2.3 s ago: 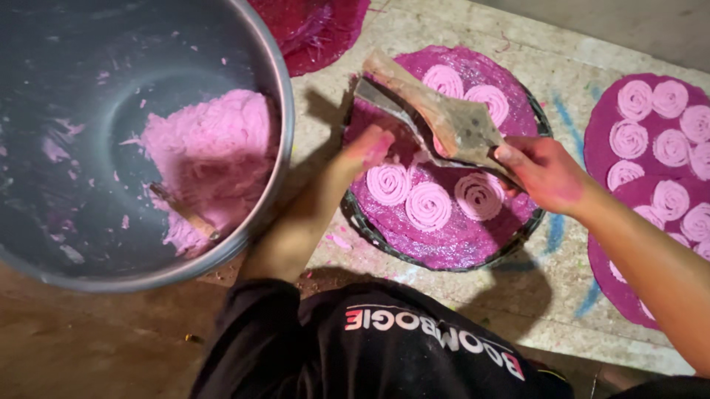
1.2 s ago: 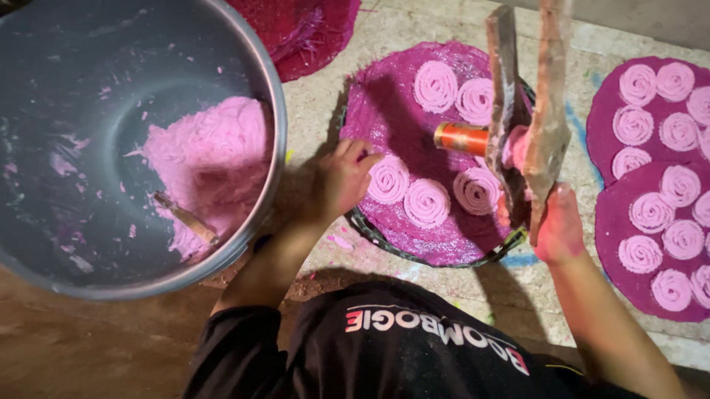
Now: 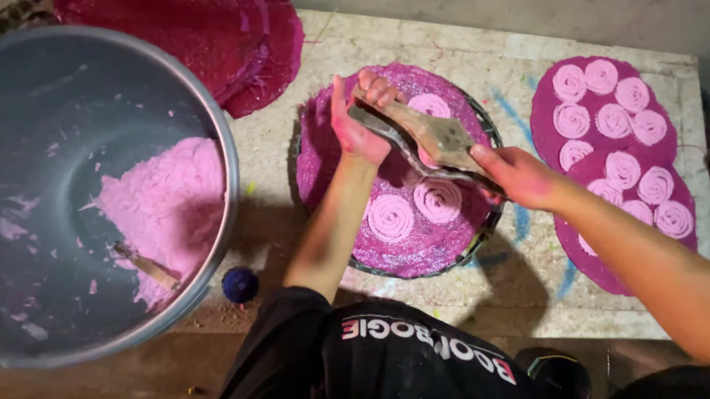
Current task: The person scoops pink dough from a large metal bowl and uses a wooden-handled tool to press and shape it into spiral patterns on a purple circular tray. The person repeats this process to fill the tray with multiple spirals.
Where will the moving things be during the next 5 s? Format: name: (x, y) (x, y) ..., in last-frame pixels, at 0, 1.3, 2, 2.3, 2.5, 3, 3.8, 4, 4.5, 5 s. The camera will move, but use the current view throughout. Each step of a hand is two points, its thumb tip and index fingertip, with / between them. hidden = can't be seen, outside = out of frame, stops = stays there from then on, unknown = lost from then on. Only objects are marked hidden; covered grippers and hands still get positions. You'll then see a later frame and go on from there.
wooden dough press: (435, 144) (441, 131) (485, 105) (502, 110) (509, 124) outside outside outside outside outside
left hand: (334, 76)/(363, 88) (366, 107)/(395, 125) (385, 171)/(397, 145) (347, 160)/(349, 150) (187, 193)/(183, 183) outside/(337, 350) outside outside outside (1, 297)/outside
right hand: (476, 148)/(478, 186) (489, 144)/(482, 169) (531, 132)/(508, 163) (556, 140)/(519, 174) (574, 147)/(519, 175) outside/(345, 362) outside outside (133, 223)/(112, 185) (63, 192)/(47, 157)

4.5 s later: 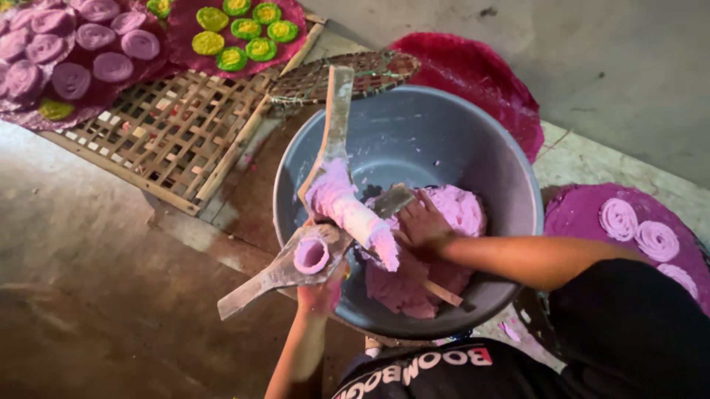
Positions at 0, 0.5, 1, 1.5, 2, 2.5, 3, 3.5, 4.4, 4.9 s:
wooden dough press: (324, 227) (323, 217) (324, 209) (327, 214) (328, 215) (328, 215) (343, 218) (376, 256) (367, 251) (347, 213)
wooden spatula: (433, 288) (433, 288) hidden hidden hidden hidden (486, 258) (420, 262) (428, 250) (407, 213)
left hand: (344, 258)/(323, 224) (344, 246)/(317, 216) (349, 237)/(326, 206) (353, 241)/(322, 201) (353, 241)/(323, 202) (352, 240)/(321, 201) (361, 229)/(337, 196) (409, 272)/(408, 247) (382, 262)/(374, 223) (334, 217)/(326, 184)
right hand: (392, 233)/(394, 200) (372, 192)/(373, 166) (427, 262)/(420, 249) (399, 230)/(400, 231) (395, 227)/(391, 221) (437, 284)/(432, 282) (523, 275)/(494, 261) (466, 295)/(438, 269) (533, 302)/(495, 271) (503, 279)/(463, 231)

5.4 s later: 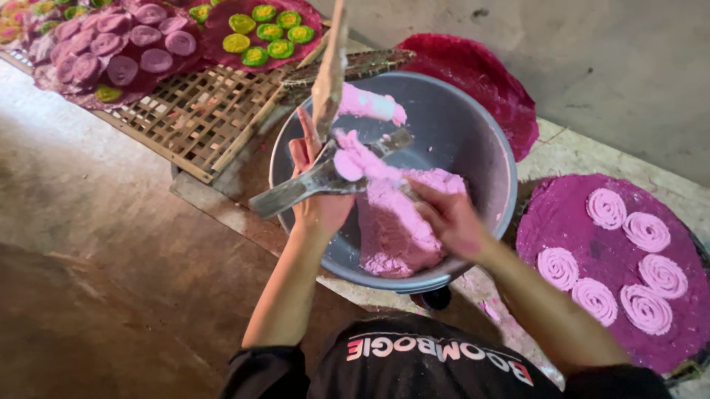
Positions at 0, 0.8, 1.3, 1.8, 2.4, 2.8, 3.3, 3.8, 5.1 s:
wooden dough press: (336, 150) (346, 179) (332, 176) (533, 290) outside outside outside (700, 279) (694, 248)
wooden spatula: (399, 186) (460, 187) (408, 230) stops
round tray with purple mesh: (612, 272) (612, 272) (612, 272) (612, 272) (612, 272) (612, 272) (571, 276) (616, 269) (616, 269)
left hand: (353, 161)/(289, 114) (336, 218)/(349, 190) (340, 221)/(342, 186) (505, 316)/(517, 288) outside (553, 304)/(523, 263) (499, 235)/(504, 214) (646, 191)/(696, 180) (618, 166)/(640, 170)
right hand: (415, 208)/(408, 181) (481, 201)/(465, 175) (404, 214)/(405, 167) (622, 331)/(649, 265) outside outside outside outside/(687, 334) outside

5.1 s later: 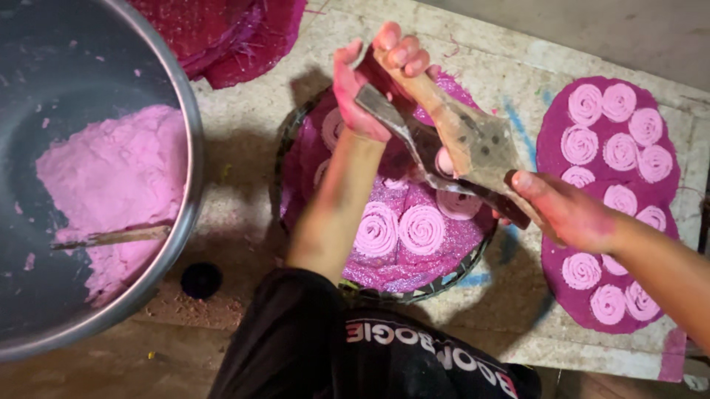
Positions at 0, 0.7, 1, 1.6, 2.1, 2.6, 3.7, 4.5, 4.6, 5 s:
wooden dough press: (460, 153) (483, 140) (514, 119) (590, 222) (577, 248) (589, 257) (586, 253) (590, 247) (590, 249) (569, 208)
left hand: (355, 44)/(383, 48) (405, 152)/(418, 134) (402, 185)/(413, 163) (132, 179)/(123, 182) (567, 381)/outside outside outside (569, 376)/(621, 376) (561, 379)/(601, 381) (501, 269)/(503, 104)
right hand: (522, 176)/(494, 203) (552, 179)/(502, 198) (579, 162)/(514, 169) (562, 282)/(532, 297) (519, 333)/(521, 360) (514, 336)/(512, 347) (518, 304)/(515, 336) (525, 294)/(530, 347) (489, 285)/(507, 339) (612, 268)/(524, 243)

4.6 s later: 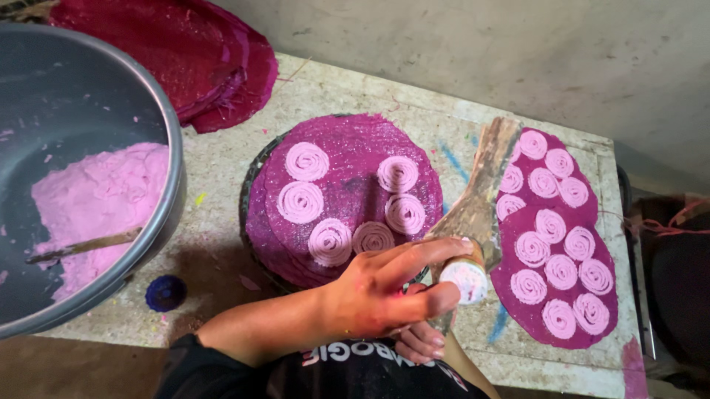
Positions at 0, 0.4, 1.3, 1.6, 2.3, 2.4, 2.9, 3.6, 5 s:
wooden dough press: (470, 231) (462, 209) (363, 179) (358, 174) (367, 181) (382, 181) (363, 168) (404, 176) (358, 154)
left hand: (437, 307)/(449, 287) (388, 226)/(378, 117) (288, 118)/(297, 119) (274, 106)/(288, 108) (273, 102)/(294, 108) (290, 105)/(310, 111) (264, 86)/(290, 95) (302, 74)/(333, 84) (253, 66)/(281, 73)
right hand: (421, 289)/(437, 333) (498, 252)/(435, 241) (402, 192)/(401, 227) (401, 190)/(399, 222) (414, 197)/(407, 232) (429, 195)/(423, 232) (406, 190)/(402, 227) (468, 203)/(443, 233) (396, 169)/(389, 191)

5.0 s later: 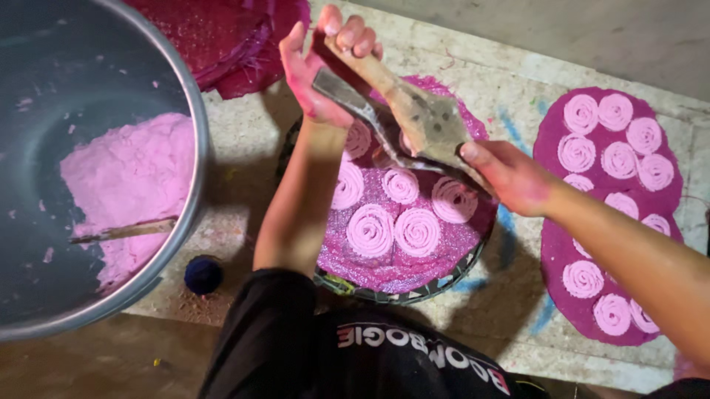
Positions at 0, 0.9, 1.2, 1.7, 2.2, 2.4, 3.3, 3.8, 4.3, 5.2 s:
wooden dough press: (422, 131) (495, 114) (550, 124) (438, 171) (417, 150) (422, 147) (411, 159) (415, 133) (446, 156) (443, 166)
small pink dough spiral: (401, 185) (409, 188) (343, 176) hidden hidden hidden hidden hidden hidden hidden
left hand: (293, 26)/(327, 33) (398, 191)/(414, 153) (322, 174)/(333, 155) (294, 84)/(370, 49) (323, 71)/(342, 86) (323, 66)/(342, 81) (292, 72)/(327, 90) (295, 31)/(333, 55) (336, 69)/(367, 86) (340, 76)/(367, 92)
right hand: (467, 147)/(451, 168) (540, 147)/(505, 173) (605, 165)/(537, 164) (494, 183)/(460, 216) (463, 164)/(459, 197) (465, 158)/(461, 186) (460, 171)/(457, 211) (460, 148)/(450, 168) (497, 167)/(496, 210) (487, 172)/(485, 213)

